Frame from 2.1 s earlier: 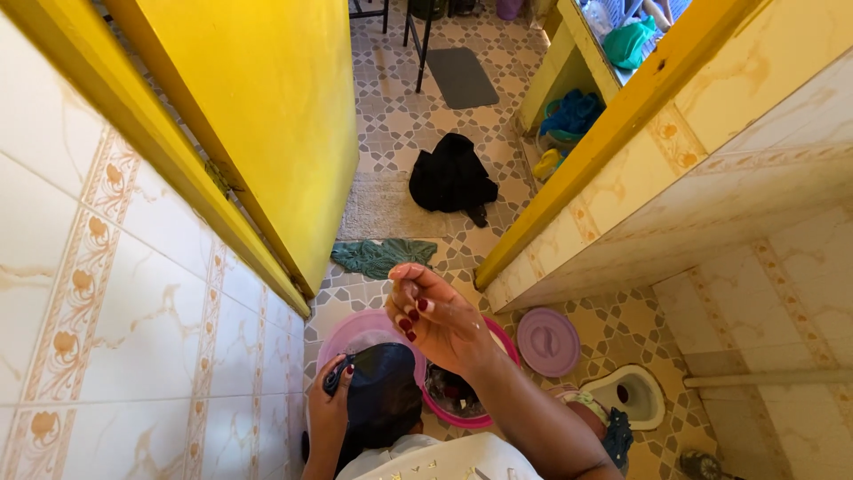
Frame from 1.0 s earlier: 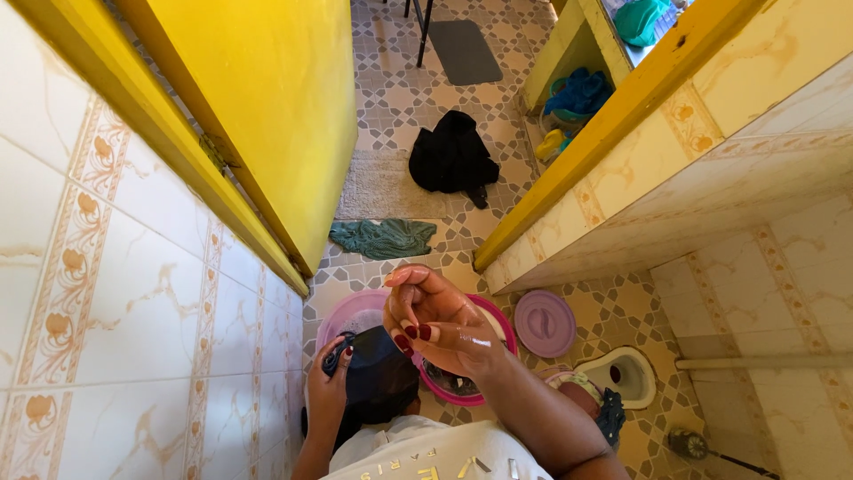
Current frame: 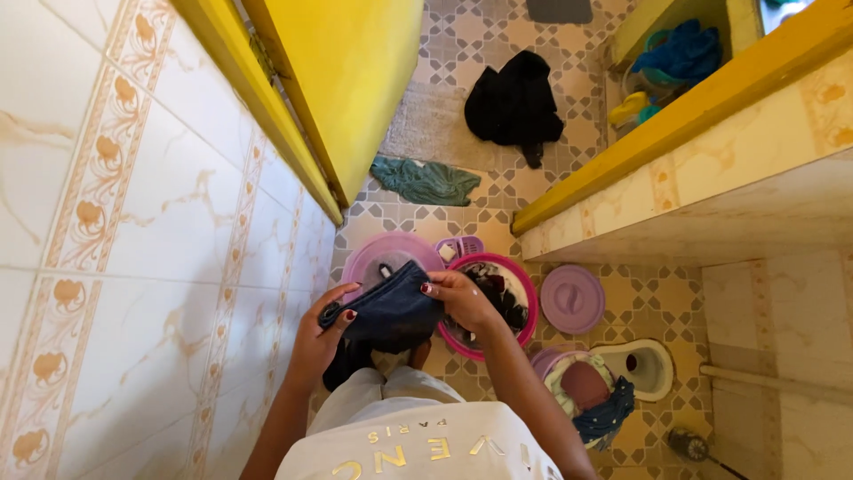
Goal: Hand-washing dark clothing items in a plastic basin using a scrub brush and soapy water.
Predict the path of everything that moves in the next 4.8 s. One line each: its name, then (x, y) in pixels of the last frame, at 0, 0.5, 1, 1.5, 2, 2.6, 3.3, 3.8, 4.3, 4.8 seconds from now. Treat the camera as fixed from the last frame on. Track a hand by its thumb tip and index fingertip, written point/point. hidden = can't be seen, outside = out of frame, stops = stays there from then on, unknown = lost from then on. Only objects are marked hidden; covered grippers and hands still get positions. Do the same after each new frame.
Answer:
dark navy trousers: (386, 316) (400, 333) (435, 330) (415, 335) (419, 313) (441, 313) (424, 319) (444, 340) (441, 353) (442, 355)
scrub brush with green bristles: (385, 271) (385, 271) (385, 271) (385, 271) (385, 271) (385, 271) (450, 268) (401, 342) (398, 320) (392, 325)
left hand: (355, 310)/(353, 289) (370, 347)/(368, 323) (398, 338)/(403, 323) (392, 344)/(395, 346) (390, 319)/(389, 320) (401, 318)/(394, 322) (385, 323)/(384, 318) (385, 356)/(378, 351) (382, 369)/(373, 364) (382, 370)/(372, 366)
right hand: (423, 288)/(410, 285) (468, 327)/(461, 318) (489, 324)/(486, 318) (448, 325)/(449, 318) (416, 277)/(417, 273) (410, 322)/(412, 308) (442, 265)/(454, 268) (409, 337)/(413, 328) (392, 311)/(402, 301) (389, 318)/(401, 308)

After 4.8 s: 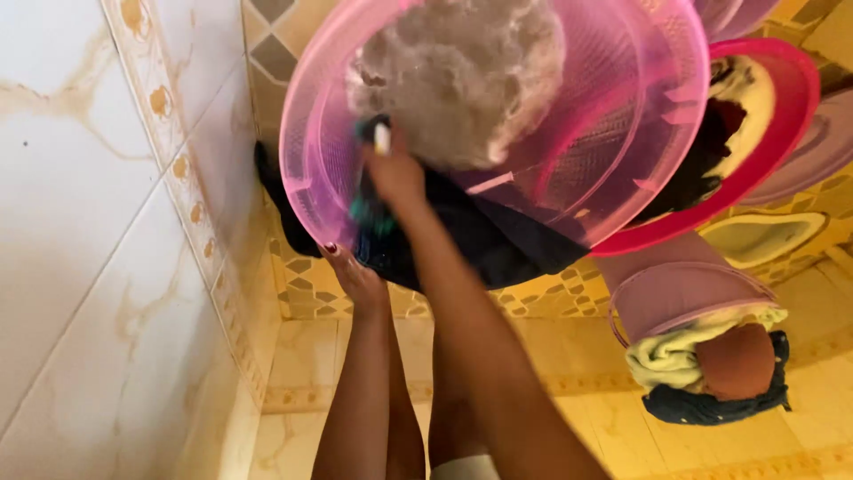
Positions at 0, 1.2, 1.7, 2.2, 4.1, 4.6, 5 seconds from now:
dark navy trousers: (473, 240) (418, 231) (472, 243) (419, 240) hidden hidden hidden
scrub brush with green bristles: (375, 171) (418, 135) (381, 209) (428, 122) hidden hidden hidden
left hand: (347, 252)/(325, 243) (323, 253)/(297, 234) (330, 248)/(306, 225) (328, 255)/(304, 242) unknown
right hand: (367, 153)/(398, 125) (408, 95)/(437, 67) (395, 218)/(395, 166) (394, 119)/(422, 74) unknown

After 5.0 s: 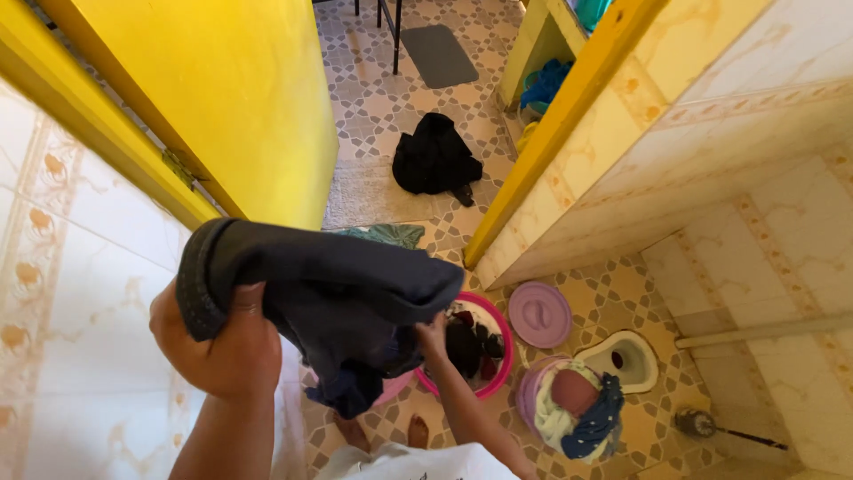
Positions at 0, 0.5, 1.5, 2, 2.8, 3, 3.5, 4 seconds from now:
dark navy trousers: (327, 296) (301, 227) (387, 255) (408, 244) (383, 264) (383, 267) (373, 233) (404, 241)
left hand: (259, 274)/(227, 277) (228, 164)/(180, 153) (336, 281)/(325, 288) (384, 255)/(388, 254) (329, 255)/(337, 251) (313, 261)/(318, 264) (386, 251)/(381, 248) (407, 244)/(404, 255)
right hand: (418, 317)/(432, 296) (425, 282)/(425, 280) (426, 243)/(423, 225) (410, 285)/(401, 269) (420, 245)/(407, 231) (446, 225)/(427, 207) (428, 200)/(409, 166) (460, 175)/(450, 138)

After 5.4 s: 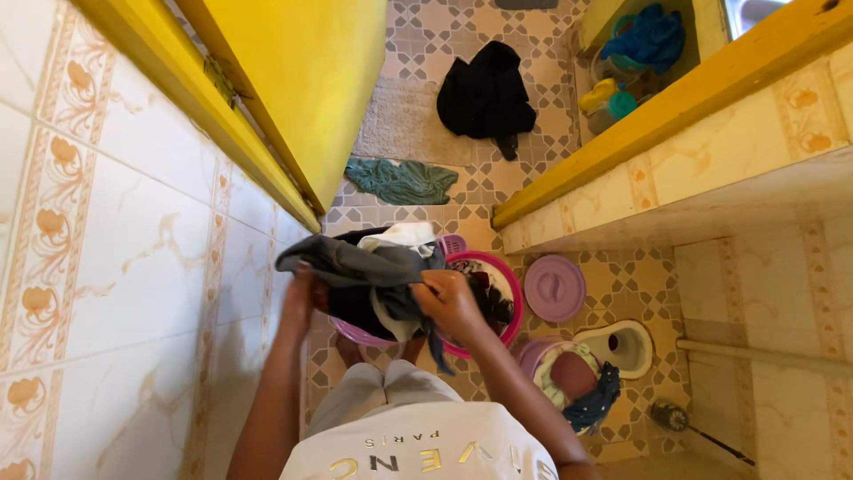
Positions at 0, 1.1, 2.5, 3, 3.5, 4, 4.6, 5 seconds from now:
dark navy trousers: (367, 277) (364, 273) (422, 259) (409, 264) (390, 280) (379, 274) (396, 272) (388, 278)
left hand: (299, 261)/(312, 281) (367, 273)/(371, 275) (377, 300)/(374, 301) (394, 295)/(384, 283) (395, 278)/(385, 292) (359, 266)/(358, 278) (378, 273)/(368, 295) (386, 285)/(368, 303)
right hand: (414, 288)/(425, 295) (413, 280)/(423, 280) (487, 245)/(490, 263) (431, 280)/(442, 303) (443, 279)/(449, 279) (397, 314)/(408, 314) (407, 303)/(406, 305) (412, 281)/(411, 270)

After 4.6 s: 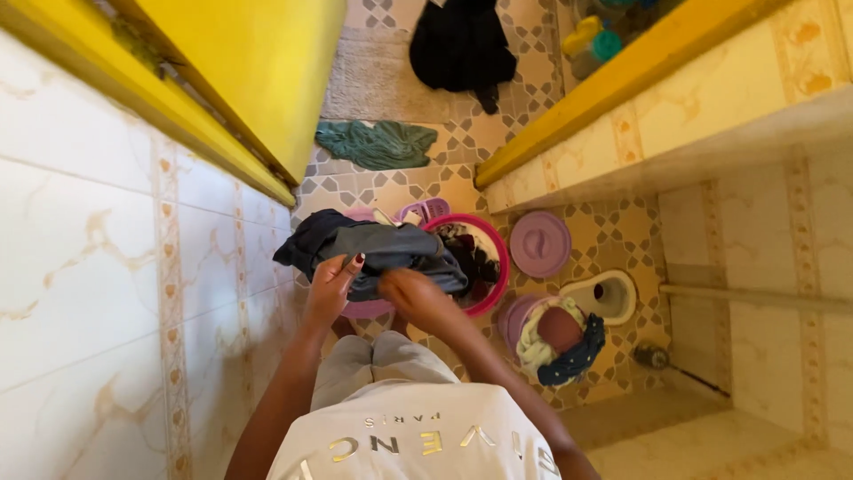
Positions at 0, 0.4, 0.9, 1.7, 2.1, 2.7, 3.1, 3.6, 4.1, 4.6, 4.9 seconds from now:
dark navy trousers: (376, 256) (369, 261) (361, 264) (390, 254) (358, 260) (371, 263) (363, 262) (375, 270) (353, 261) (352, 257) (349, 264)
left hand: (358, 258)/(349, 281) (367, 270)/(349, 289) (316, 258)/(323, 271) (353, 275)/(354, 288) (362, 283)/(352, 297) (331, 279)/(322, 292) (371, 271)/(374, 268) (341, 272)/(338, 287) (339, 270)/(332, 285) (365, 274)/(360, 274) (364, 276)/(355, 284)
right hand: (390, 287)/(389, 289) (395, 261)/(393, 251) (400, 267)/(416, 278) (451, 252)/(456, 274) (393, 268)/(402, 265) (385, 270)/(400, 270) (381, 270)/(382, 279) (452, 254)/(459, 257) (361, 291)/(369, 294) (376, 270)/(375, 264) (369, 271)/(367, 265)

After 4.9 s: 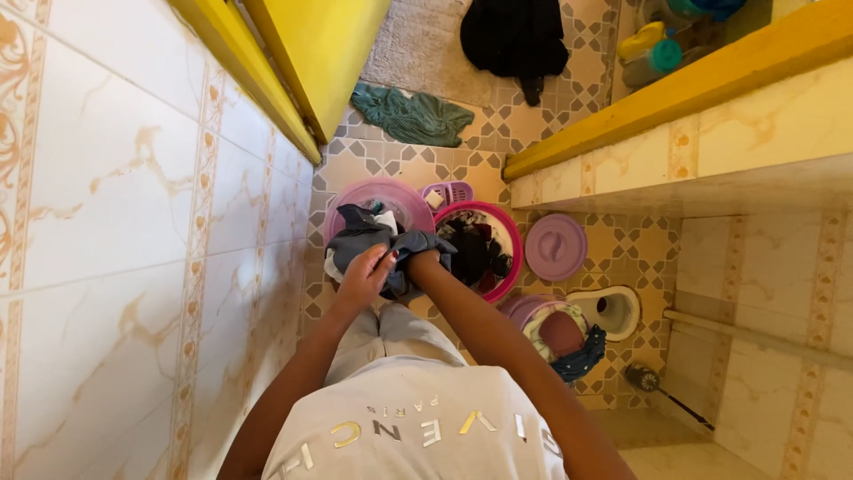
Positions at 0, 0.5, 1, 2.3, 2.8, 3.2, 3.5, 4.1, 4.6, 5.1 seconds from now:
dark navy trousers: (380, 245) (384, 251) (396, 240) (381, 257) (385, 236) (391, 240) (389, 239) (396, 242) (399, 249) (393, 243)
left hand: (395, 259)/(385, 266) (342, 236)/(345, 241) (398, 257)/(386, 257) (358, 250)/(353, 242) (376, 263)/(367, 274) (372, 240)/(369, 246) (364, 236)/(357, 249) (388, 249)/(375, 235) (368, 244)/(362, 242) (374, 245)/(367, 255)
right hand: (396, 254)/(395, 249) (412, 264)/(432, 276) (410, 269)/(424, 286) (404, 255)/(428, 261) (402, 234)/(418, 255) (440, 242)/(436, 238) (407, 239)/(414, 262) (402, 259)/(419, 268) (441, 251)/(454, 260) (390, 273)/(409, 275)

